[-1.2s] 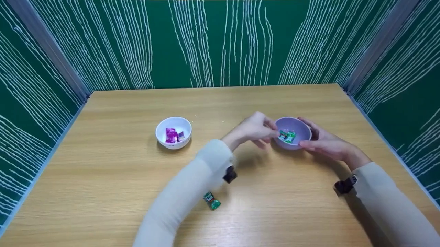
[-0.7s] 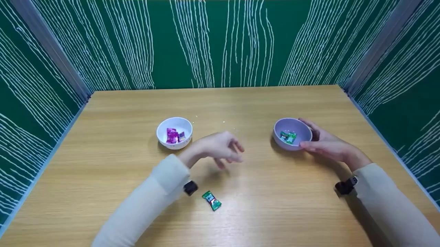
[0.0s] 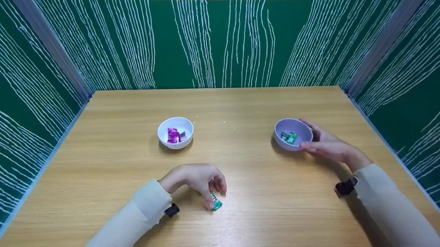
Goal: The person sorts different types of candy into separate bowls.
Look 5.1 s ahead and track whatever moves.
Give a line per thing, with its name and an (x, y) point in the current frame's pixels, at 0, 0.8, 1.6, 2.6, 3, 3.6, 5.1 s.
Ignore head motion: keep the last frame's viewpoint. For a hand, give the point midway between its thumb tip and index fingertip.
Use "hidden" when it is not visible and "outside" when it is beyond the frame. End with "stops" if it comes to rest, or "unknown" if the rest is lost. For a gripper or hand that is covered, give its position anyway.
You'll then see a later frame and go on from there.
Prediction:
green wrapped candy: (215, 202) (216, 204) (230, 192) (258, 168) (265, 157) (276, 145) (291, 126)
left hand: (226, 198) (224, 203) (241, 192) (269, 169) (276, 158) (284, 146) (298, 127)

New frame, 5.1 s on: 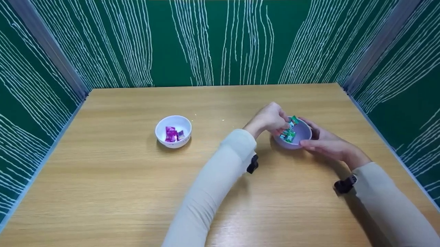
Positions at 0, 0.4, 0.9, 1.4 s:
green wrapped candy: (291, 123) (289, 136) stops

